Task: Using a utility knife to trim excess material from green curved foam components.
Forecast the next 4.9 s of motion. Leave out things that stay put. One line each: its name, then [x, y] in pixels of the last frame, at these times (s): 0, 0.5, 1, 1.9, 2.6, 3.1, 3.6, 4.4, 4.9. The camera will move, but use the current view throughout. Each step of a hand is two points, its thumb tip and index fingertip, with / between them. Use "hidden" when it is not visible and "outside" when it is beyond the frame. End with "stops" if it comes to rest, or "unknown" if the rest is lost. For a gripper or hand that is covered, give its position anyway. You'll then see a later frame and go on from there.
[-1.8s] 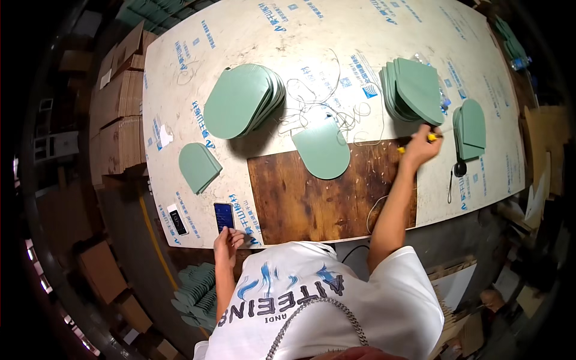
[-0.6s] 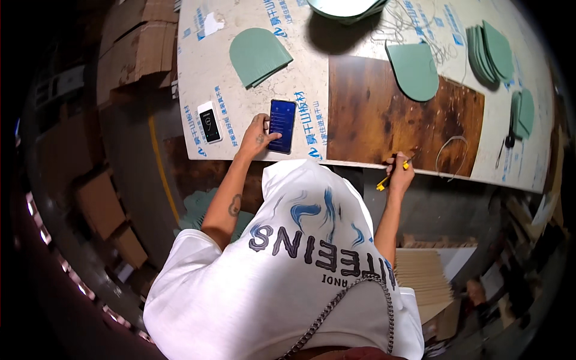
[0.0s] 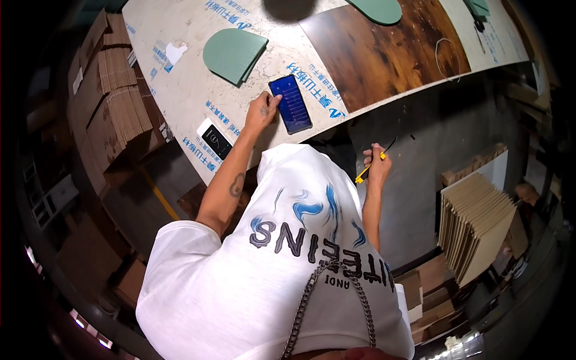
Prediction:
left hand: [280, 96]/[271, 104] [298, 99]/[272, 99] [291, 112]/[274, 103] [285, 102]/[271, 104] stops

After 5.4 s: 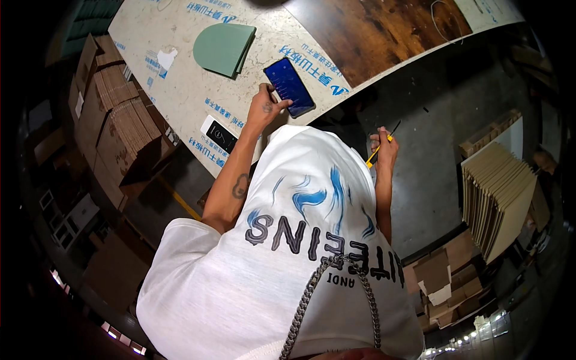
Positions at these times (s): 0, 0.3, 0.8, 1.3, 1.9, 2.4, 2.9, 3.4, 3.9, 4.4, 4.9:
yellow and black utility knife: [383, 145] [383, 145] [383, 144] [383, 145] [383, 147] [384, 146] [384, 146] [383, 147] [395, 138] [411, 29] [427, 47]
green arch-shaped foam piece: outside outside outside outside outside outside outside outside outside outside [394, 13]
left hand: [291, 103]/[273, 91] [287, 95]/[271, 90] [289, 96]/[268, 80] [296, 103]/[267, 77] [289, 98]/[261, 76] [289, 101]/[263, 76] [287, 96]/[259, 76] [290, 98]/[260, 75] [272, 80]/[259, 74] outside [377, 20]/outside
right hand: [382, 128]/[379, 129] [383, 127]/[379, 130] [382, 129]/[377, 130] [381, 130]/[376, 131] [382, 131]/[377, 133] [382, 132]/[377, 133] [382, 132]/[377, 133] [381, 133]/[376, 134] [397, 121]/[390, 122] [409, 10]/[401, 14] [423, 29]/[419, 32]

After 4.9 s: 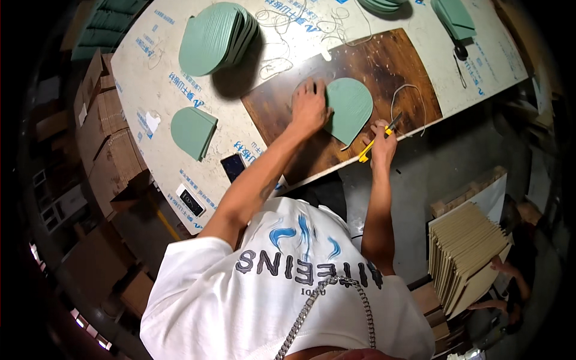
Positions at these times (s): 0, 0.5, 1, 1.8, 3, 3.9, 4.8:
yellow and black utility knife: [381, 139] [363, 181] [382, 159] [325, 203] [313, 210] [338, 208] [319, 204]
green arch-shaped foam piece: [347, 108] [349, 139] [343, 141] [318, 153] [317, 160] [317, 149] [313, 152]
left hand: [331, 112]/[320, 86] [316, 140]/[325, 121] [338, 117]/[344, 90] [326, 149]/[323, 120] [338, 158]/[333, 134] [318, 164]/[333, 153] [327, 147]/[328, 125]
right hand: [379, 121]/[379, 119] [362, 162]/[363, 162] [378, 148]/[383, 147] [325, 189]/[327, 185] [310, 204]/[314, 203] [341, 199]/[345, 196] [316, 201]/[320, 204]

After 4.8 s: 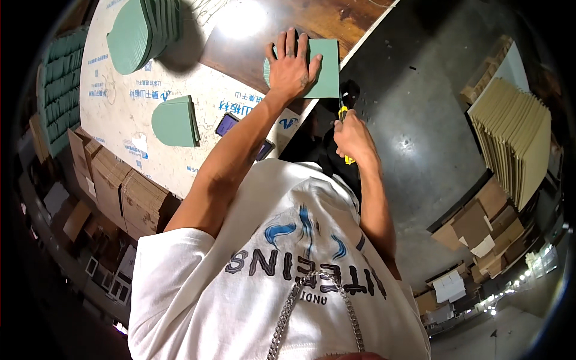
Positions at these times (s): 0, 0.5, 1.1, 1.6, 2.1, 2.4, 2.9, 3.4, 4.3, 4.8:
yellow and black utility knife: [345, 123] [348, 107] [331, 102] [376, 87] [384, 117] [390, 123] [383, 126] [378, 132] [375, 96] [360, 77]
green arch-shaped foam piece: [304, 68] [303, 68] [307, 50] [308, 46] [308, 46] [308, 46] [308, 46] [308, 46] [311, 41] [324, 34]
left hand: [319, 57]/[304, 35] [319, 52]/[305, 31] [293, 44]/[262, 30] [276, 108]/[258, 69] unknown
right hand: [338, 121]/[345, 123] [338, 101]/[342, 91] [323, 98]/[324, 105] [367, 81]/[368, 80] [378, 110]/[377, 107] [386, 115]/[384, 112] [380, 118]/[377, 116] [375, 124]/[372, 124] [375, 95]/[373, 86] [360, 91]/[366, 78]

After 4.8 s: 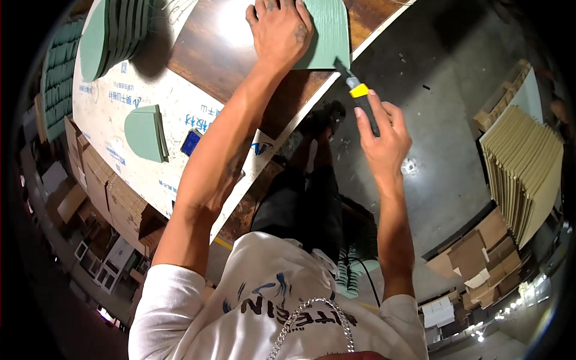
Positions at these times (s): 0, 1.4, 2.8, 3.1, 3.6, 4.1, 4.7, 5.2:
yellow and black utility knife: [360, 94] [373, 37] outside outside outside outside outside [420, 36]
green arch-shaped foam piece: [315, 32] [297, 21] outside outside outside [276, 1] [286, 2] [300, 8]
thin pale foam offcut strip: hidden [384, 27] outside outside outside outside outside hidden
left hand: [303, 4]/outside outside outside outside outside outside outside outside
right hand: [359, 113]/[369, 95] [376, 55]/[383, 38] [379, 11]/outside outside outside outside outside [402, 39]/[403, 45]

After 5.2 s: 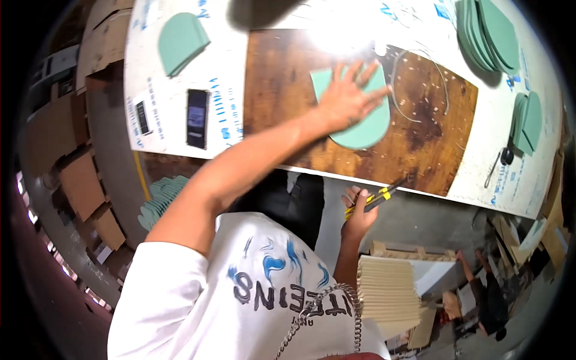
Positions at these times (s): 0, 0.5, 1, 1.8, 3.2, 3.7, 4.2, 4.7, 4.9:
yellow and black utility knife: [376, 198] [378, 210] [371, 186] [390, 180] [367, 157] [377, 156] stops
green arch-shaped foam piece: [352, 104] [343, 162] [330, 121] stops
left hand: [376, 105]/[388, 91] [336, 214]/[369, 191] [296, 100]/[287, 74] [186, 136]/[168, 131] [204, 153]/[191, 133] [233, 141]/[217, 113] [199, 104]/[194, 86] [198, 115]/[196, 99] [201, 116]/[198, 100]
right hand: [365, 189]/[363, 188] [368, 200]/[369, 197] [362, 179]/[373, 171] [378, 167]/[385, 162] [355, 164]/[370, 150] [359, 152]/[372, 148] [357, 152]/[369, 145] [357, 152]/[375, 145] [357, 151]/[379, 145]

